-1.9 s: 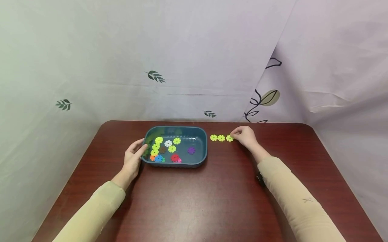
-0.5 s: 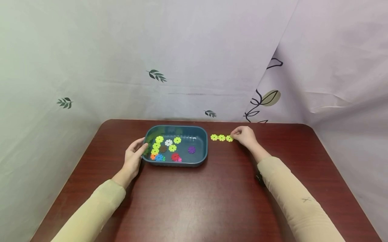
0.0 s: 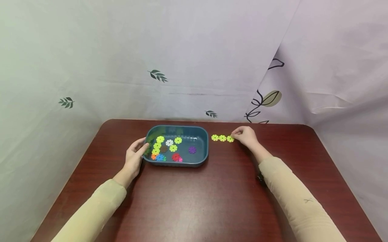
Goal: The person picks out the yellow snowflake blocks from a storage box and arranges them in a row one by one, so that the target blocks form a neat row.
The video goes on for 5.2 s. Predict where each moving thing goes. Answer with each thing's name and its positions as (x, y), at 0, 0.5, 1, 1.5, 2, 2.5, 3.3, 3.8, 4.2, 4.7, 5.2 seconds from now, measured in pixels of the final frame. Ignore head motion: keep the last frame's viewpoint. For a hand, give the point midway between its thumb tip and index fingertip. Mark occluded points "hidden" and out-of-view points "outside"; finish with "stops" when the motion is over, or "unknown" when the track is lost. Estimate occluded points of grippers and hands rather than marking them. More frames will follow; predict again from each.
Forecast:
right hand: (230, 136) (227, 132) (215, 126) (203, 127) (190, 130) (181, 133) (173, 141) (169, 143) (169, 148) stops

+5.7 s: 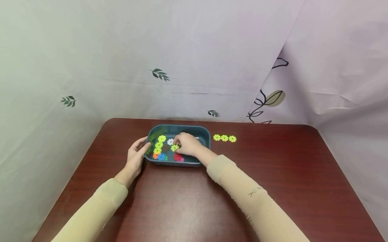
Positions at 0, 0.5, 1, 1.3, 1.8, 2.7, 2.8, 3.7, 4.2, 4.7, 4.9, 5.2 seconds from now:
yellow snowflake block: (175, 147) (175, 148) (175, 149) (175, 149) (174, 149) (174, 145) (174, 144) (188, 132) (201, 126) (215, 124) (220, 123) (227, 124)
right hand: (170, 148) (170, 149) (170, 150) (169, 150) (170, 150) (169, 144) (170, 143) (184, 130) (198, 123) (214, 120) (219, 120) (226, 121)

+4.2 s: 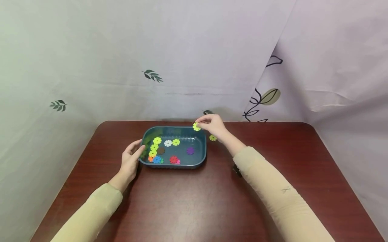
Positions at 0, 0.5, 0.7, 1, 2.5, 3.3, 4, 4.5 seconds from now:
yellow snowflake block: (196, 126) (211, 124) (216, 123) (222, 124) (238, 135) (238, 138) stops
right hand: (193, 124) (209, 120) (215, 120) (222, 121) (237, 132) (236, 136) stops

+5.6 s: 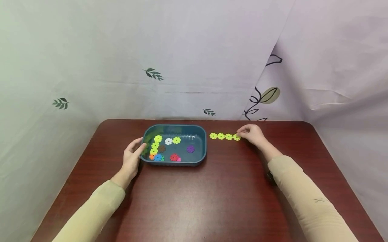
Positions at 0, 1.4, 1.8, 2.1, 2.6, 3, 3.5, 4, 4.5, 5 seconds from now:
right hand: (236, 134) (222, 125) (215, 124) (207, 124) (194, 129) (186, 131) (181, 132) (175, 135) (171, 140) (171, 141)

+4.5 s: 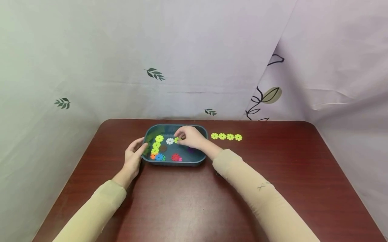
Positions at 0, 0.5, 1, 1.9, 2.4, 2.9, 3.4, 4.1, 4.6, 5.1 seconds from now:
yellow snowflake block: (178, 141) (178, 140) (179, 143) (180, 145) (179, 146) (178, 145) (177, 141) (184, 135) (195, 126) (211, 119)
right hand: (172, 140) (172, 141) (173, 144) (173, 147) (173, 149) (172, 147) (171, 142) (180, 134) (192, 123) (210, 116)

